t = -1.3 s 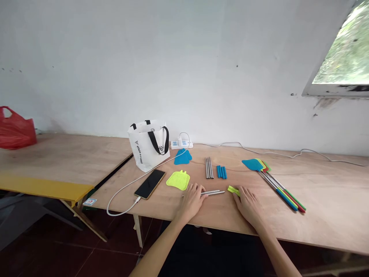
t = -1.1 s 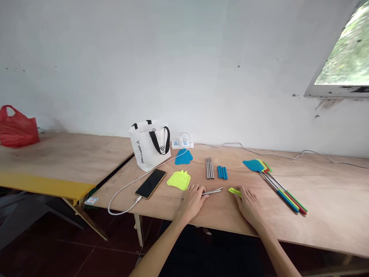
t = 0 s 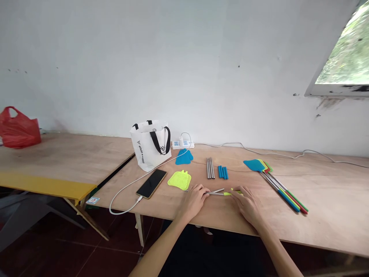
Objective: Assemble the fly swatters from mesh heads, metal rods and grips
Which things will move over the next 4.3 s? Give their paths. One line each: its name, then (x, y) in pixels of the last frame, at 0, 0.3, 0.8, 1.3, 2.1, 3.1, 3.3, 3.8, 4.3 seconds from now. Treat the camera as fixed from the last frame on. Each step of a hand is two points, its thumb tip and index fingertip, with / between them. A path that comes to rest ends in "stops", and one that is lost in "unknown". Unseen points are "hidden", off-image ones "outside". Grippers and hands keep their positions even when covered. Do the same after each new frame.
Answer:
metal rod: (212, 193) (211, 194) (202, 189) (206, 190) (206, 190) (202, 187) stops
metal rod: (216, 191) (216, 191) (216, 191) (214, 193) (204, 197) (207, 191) stops
yellow grip: (229, 194) (225, 195) (219, 188) stops
yellow grip: (236, 191) (236, 191) (237, 192) (238, 192) (221, 198) (220, 193) stops
left hand: (208, 193)/(211, 194) (210, 194)/(214, 194) (208, 194)/(210, 193) (210, 195)/(211, 197) (212, 197)/(214, 199) (209, 194)/(215, 189) (212, 197)/(214, 198) stops
right hand: (234, 196)/(225, 189) (230, 198)/(221, 193) (230, 194)/(225, 187) (238, 193)/(236, 193) (220, 199)/(216, 191) (225, 197)/(218, 188) (225, 198)/(218, 194) (226, 198)/(219, 195) (223, 200)/(217, 199)

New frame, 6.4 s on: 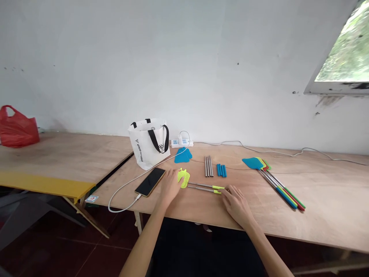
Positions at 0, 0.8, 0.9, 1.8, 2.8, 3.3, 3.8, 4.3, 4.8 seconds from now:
yellow mesh swatter head: (182, 178) (177, 172) (174, 167) (184, 172) (184, 174) stops
metal rod: (201, 189) (203, 193) (210, 189) (211, 179) (209, 184) (207, 185) stops
left hand: (182, 177)/(182, 173) (175, 178)/(171, 167) (173, 171)/(170, 165) (179, 165)/(182, 165) (182, 167)/(184, 165) (181, 168)/(182, 166) (182, 169)/(183, 168) stops
right hand: (224, 196)/(217, 192) (222, 195)/(218, 195) (225, 193)/(221, 192) (233, 194)/(223, 184) (231, 195)/(220, 187) (231, 197)/(219, 186) (231, 196)/(219, 186) stops

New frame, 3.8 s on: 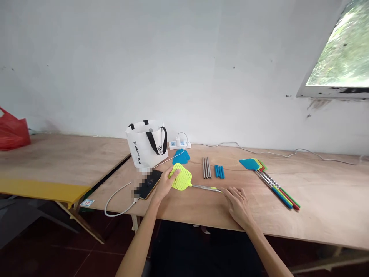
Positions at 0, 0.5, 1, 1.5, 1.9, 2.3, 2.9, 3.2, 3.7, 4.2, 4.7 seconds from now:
yellow mesh swatter head: (181, 176) (181, 177) (182, 177) (182, 175) (182, 176) (196, 184) (197, 189) (181, 187) (179, 193) (182, 190) (182, 190)
metal rod: (201, 187) (201, 187) (201, 187) (201, 187) (201, 187) (201, 187) (201, 187) (201, 187) (200, 187) (204, 193) (206, 195)
metal rod: (206, 188) (205, 188) (206, 188) (208, 185) (208, 185) (217, 193) (221, 198) (206, 191) stops
yellow grip: (214, 189) (214, 189) (214, 189) (214, 189) (214, 189) (214, 189) (214, 189) (214, 189) (217, 191) (222, 195) (223, 195)
yellow grip: hidden hidden hidden hidden hidden (252, 206) (252, 209) (239, 204) (222, 196) stops
left hand: (180, 171)/(181, 170) (181, 172)/(182, 170) (180, 172)/(181, 171) (179, 174)/(180, 174) (181, 172)/(182, 176) (196, 178)/(196, 187) (200, 187)/(195, 193) (183, 183)/(181, 181) (180, 182)/(177, 183) (180, 185)/(174, 173) (187, 187)/(178, 178)
right hand: (229, 196)/(217, 187) (230, 196)/(218, 187) (228, 194)/(218, 188) (228, 193)/(219, 186) (226, 194)/(219, 185) (220, 196)/(215, 190) (219, 199)/(212, 194) (217, 196)/(214, 188) (219, 195)/(217, 195) (218, 195)/(219, 197) (218, 195)/(219, 198)

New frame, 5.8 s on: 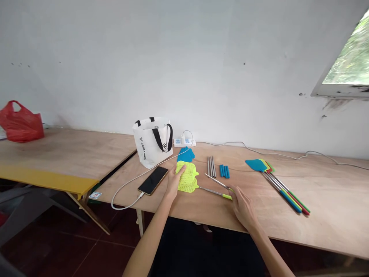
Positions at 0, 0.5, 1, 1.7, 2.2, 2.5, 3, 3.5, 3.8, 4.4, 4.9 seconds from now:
yellow mesh swatter head: (186, 171) (190, 172) (191, 172) (191, 171) (200, 177) (202, 179) (209, 183) (210, 184) (209, 185) stops
metal rod: (216, 181) (213, 183) (214, 183) (214, 184) (220, 188) (222, 190) (228, 194) (229, 196) (233, 198) stops
yellow grip: hidden hidden hidden hidden (255, 206) (258, 210) (264, 208) (264, 209) (271, 212) (267, 212) (266, 211)
left hand: (186, 166)/(185, 163) (188, 167)/(189, 165) (187, 167)/(188, 165) (189, 169)/(187, 166) (197, 172)/(195, 171) (201, 175)/(198, 173) (208, 182)/(205, 175) (212, 188)/(206, 175) (212, 185)/(205, 176) (212, 188)/(209, 176) (214, 193)/(213, 192)
right hand: (231, 193)/(226, 188) (229, 195)/(222, 189) (229, 194)/(223, 189) (233, 195)/(225, 187) (227, 194)/(223, 190) (226, 195)/(223, 192) (229, 195)/(223, 193) (232, 197)/(225, 197) (236, 199)/(225, 195) (233, 198)/(225, 198) (233, 199)/(225, 199)

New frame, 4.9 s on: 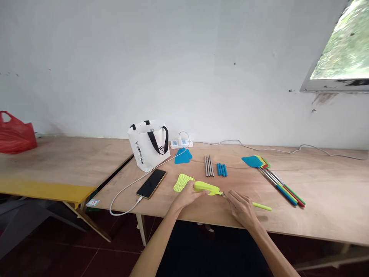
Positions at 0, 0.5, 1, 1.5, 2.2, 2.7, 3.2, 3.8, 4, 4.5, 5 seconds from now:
yellow mesh swatter head: (206, 188) (206, 187) (186, 184) (186, 180) stops
metal rod: (229, 196) (230, 197) (208, 189) (207, 183) stops
yellow grip: (262, 206) (264, 206) (239, 194) (223, 186) stops
yellow grip: (225, 195) (225, 195) (225, 195) (227, 191) (228, 189) stops
left hand: (212, 193)/(211, 192) (213, 192)/(210, 185) (186, 187)/(182, 173) (185, 185)/(182, 171) (187, 185)/(187, 180) stops
right hand: (231, 197)/(223, 198) (230, 197)/(221, 195) (219, 198)/(215, 196) (226, 196)/(216, 188) (237, 192)/(233, 180) (238, 192)/(237, 190) (242, 193)/(238, 191) (243, 192)/(238, 188) stops

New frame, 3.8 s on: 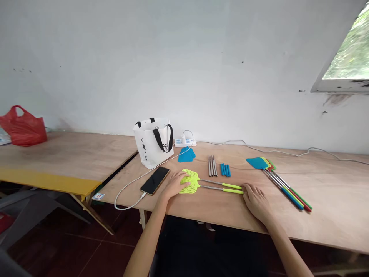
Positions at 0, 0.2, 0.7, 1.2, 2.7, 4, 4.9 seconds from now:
yellow mesh swatter head: (189, 186) (189, 186) (189, 186) (189, 186) (187, 185) (159, 157) (159, 156)
metal rod: (211, 188) (211, 188) (211, 188) (211, 188) (211, 188) (186, 171) (185, 170)
yellow grip: (232, 190) (232, 190) (232, 190) (232, 190) (231, 190) (209, 183) (207, 183)
bunch of metal rods: (212, 165) (212, 165) (212, 165) (212, 165) (212, 165) (212, 165) (202, 164)
bunch of blue grips: (225, 170) (225, 170) (225, 170) (225, 170) (225, 170) (225, 169) (212, 166)
left hand: (190, 183)/(190, 178) (190, 182)/(191, 177) (190, 182)/(191, 178) (190, 182)/(191, 178) (187, 180)/(182, 176) (182, 161)/(190, 169) (183, 160)/(191, 167)
right hand: (246, 193)/(241, 188) (246, 193)/(241, 189) (246, 192)/(241, 188) (246, 192)/(241, 188) (239, 193)/(236, 191) (217, 174)/(217, 166) (209, 170)/(206, 164)

